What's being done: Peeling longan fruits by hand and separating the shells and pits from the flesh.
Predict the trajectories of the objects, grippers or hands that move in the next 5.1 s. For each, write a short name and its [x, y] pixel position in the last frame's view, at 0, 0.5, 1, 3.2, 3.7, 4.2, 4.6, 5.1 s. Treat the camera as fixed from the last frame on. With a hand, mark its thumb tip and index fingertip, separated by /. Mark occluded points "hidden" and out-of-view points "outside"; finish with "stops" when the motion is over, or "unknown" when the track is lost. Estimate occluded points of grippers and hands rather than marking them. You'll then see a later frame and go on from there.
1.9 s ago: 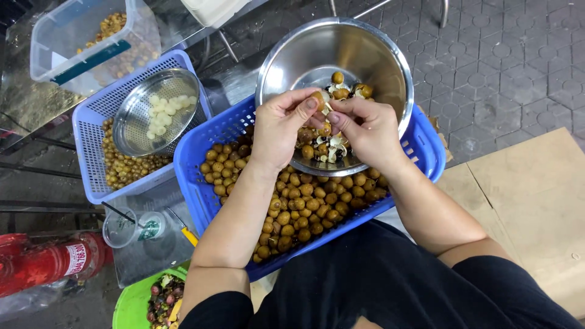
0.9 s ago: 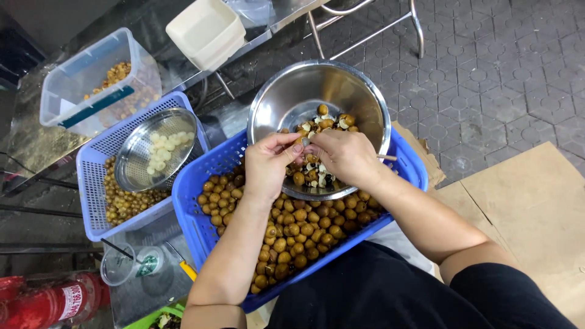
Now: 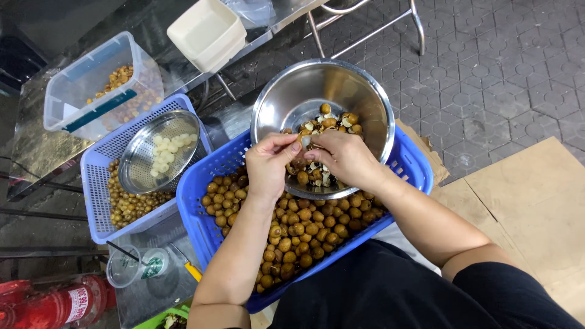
thin wooden pick: [353, 155] [331, 148] [311, 141] [290, 149] [288, 144] hidden hidden hidden
longan fruit: [304, 141] [285, 117] [294, 130] hidden hidden hidden hidden hidden
longan fruit: hidden hidden hidden hidden hidden hidden [234, 150] [288, 136]
left hand: [300, 147]/[299, 139] [281, 130]/[278, 116] [292, 137]/[290, 125] [236, 164]/[229, 154] [223, 172]/[224, 165] [237, 181]/[235, 175] [236, 158]/[232, 145] [300, 148]/[290, 127]
right hand: [307, 157]/[314, 146] [320, 129]/[318, 109] [311, 150]/[300, 127] [293, 156]/[283, 142] [290, 151]/[280, 138] [299, 139]/[298, 142] [309, 153]/[299, 135] [308, 157]/[300, 134]

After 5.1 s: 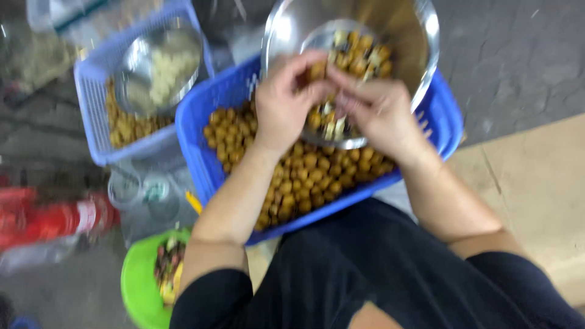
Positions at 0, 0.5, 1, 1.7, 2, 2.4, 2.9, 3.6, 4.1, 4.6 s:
longan fruit: [317, 70] [328, 69] [342, 76] [346, 70] [344, 76] [346, 82] [350, 68] [353, 79] [337, 54] [344, 74]
left hand: [329, 88]/[321, 58] [341, 79]/[333, 51] [345, 83]/[339, 61] [339, 84]/[340, 58] [337, 80]/[344, 67] [342, 95]/[348, 68] [346, 79]/[348, 56] [347, 87]/[351, 70] [333, 68]/[331, 39] [335, 76]/[329, 43]
right hand: [336, 100]/[331, 70] [357, 89]/[354, 62] [362, 86]/[357, 63] [362, 85]/[358, 59] [365, 89]/[364, 56] [374, 78]/[374, 54] [362, 84]/[361, 72] [355, 95]/[358, 91] [357, 81]/[352, 47] [361, 77]/[357, 52]

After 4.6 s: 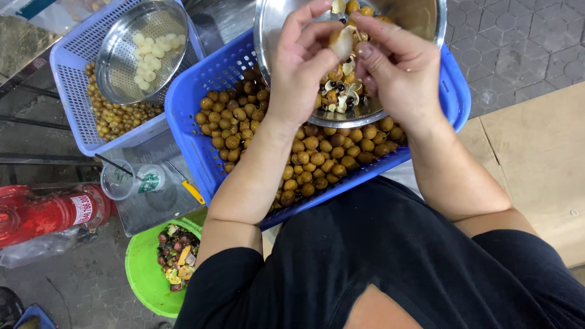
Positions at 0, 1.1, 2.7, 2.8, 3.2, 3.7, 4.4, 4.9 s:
thin wooden pick: hidden hidden [360, 79] [344, 48] [303, 69] [292, 68] [336, 45] [327, 56]
longan fruit: [342, 43] [339, 74] hidden hidden hidden hidden hidden hidden
longan fruit: hidden hidden hidden hidden [220, 63] [274, 52] [298, 53] [311, 49]
left hand: [333, 45]/[324, 6] [337, 74]/[329, 20] unknown
right hand: [361, 45]/[357, 16] [363, 48]/[356, 28] [351, 46]/[350, 55] [342, 52]/[333, 38] [315, 77]/[303, 52] [300, 81]/[287, 48] [339, 54]/[335, 25] [329, 68]/[321, 42]

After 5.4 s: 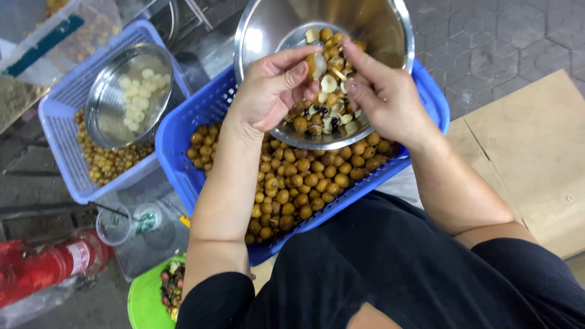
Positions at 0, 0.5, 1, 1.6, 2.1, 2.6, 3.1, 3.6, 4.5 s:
thin wooden pick: [338, 74] [354, 73] [352, 69] [350, 73] [414, 106] [429, 93] [338, 76] [356, 68] [357, 113]
longan fruit: [314, 67] [341, 79] [337, 56] [337, 63] [333, 80] [331, 76] [324, 64] [341, 84] [337, 81]
left hand: [304, 68]/[318, 50] [335, 84]/[342, 79] [333, 65]/[335, 41] [330, 68]/[334, 51] [326, 87]/[328, 72] [326, 81]/[329, 71] [324, 73]/[324, 45] [339, 88]/[341, 43] [333, 76]/[340, 73]
right hand: [351, 84]/[345, 44] [363, 85]/[349, 58] [357, 83]/[345, 56] [354, 80]/[351, 60] [357, 95]/[353, 77] [345, 98]/[363, 95] [339, 92]/[329, 56] [357, 74]/[349, 48] [344, 83]/[329, 59]

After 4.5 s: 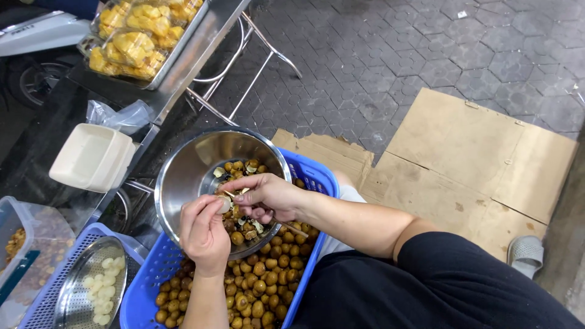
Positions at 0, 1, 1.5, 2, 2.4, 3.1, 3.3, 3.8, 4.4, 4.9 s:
thin wooden pick: [260, 211] [236, 190] [245, 190] [236, 221] [226, 218] [234, 206] [234, 206] [241, 182] [234, 203] [235, 207]
longan fruit: [222, 205] [57, 285] hidden hidden hidden hidden hidden hidden hidden hidden
longan fruit: hidden hidden hidden [224, 285] [209, 214] [217, 203] [217, 203] [225, 201] [224, 204] [227, 206]
left hand: [220, 203]/[219, 200] [67, 286]/[47, 283] [261, 308]/[263, 286] [231, 294]/[224, 268] [214, 226]/[205, 203] [227, 210]/[211, 193] [227, 205]/[215, 194] [225, 210]/[218, 192] [223, 208]/[223, 199] [228, 212]/[229, 202]
right hand: [238, 199]/[221, 191] [241, 196]/[228, 187] [244, 195]/[234, 188] [246, 225]/[224, 210] [238, 230]/[211, 213] [245, 213]/[221, 197] [241, 211]/[222, 201] [245, 185]/[235, 173] [241, 206]/[223, 195] [248, 191]/[231, 180]

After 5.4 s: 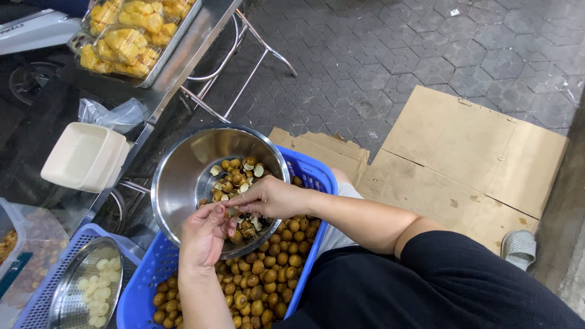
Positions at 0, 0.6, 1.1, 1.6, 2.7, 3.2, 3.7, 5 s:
thin wooden pick: [236, 208] [239, 193] [233, 200] [284, 191] [276, 188] [212, 197] [208, 201] hidden
longan fruit: [224, 211] [223, 202] [222, 199] [225, 204] [214, 203] [194, 196] [192, 199] [187, 206]
left hand: [218, 209]/[227, 203] [217, 210]/[221, 198] [219, 203]/[215, 193] [217, 206]/[222, 200] [209, 210]/[207, 202] [195, 207]/[185, 193] [193, 207]/[187, 197] [192, 206]/[182, 201]
right hand: [243, 213]/[224, 205] [242, 196]/[225, 184] [240, 204]/[224, 196] [239, 210]/[232, 202] [225, 213]/[223, 206] [219, 205]/[200, 192] [213, 204]/[197, 190] [225, 186]/[215, 171]

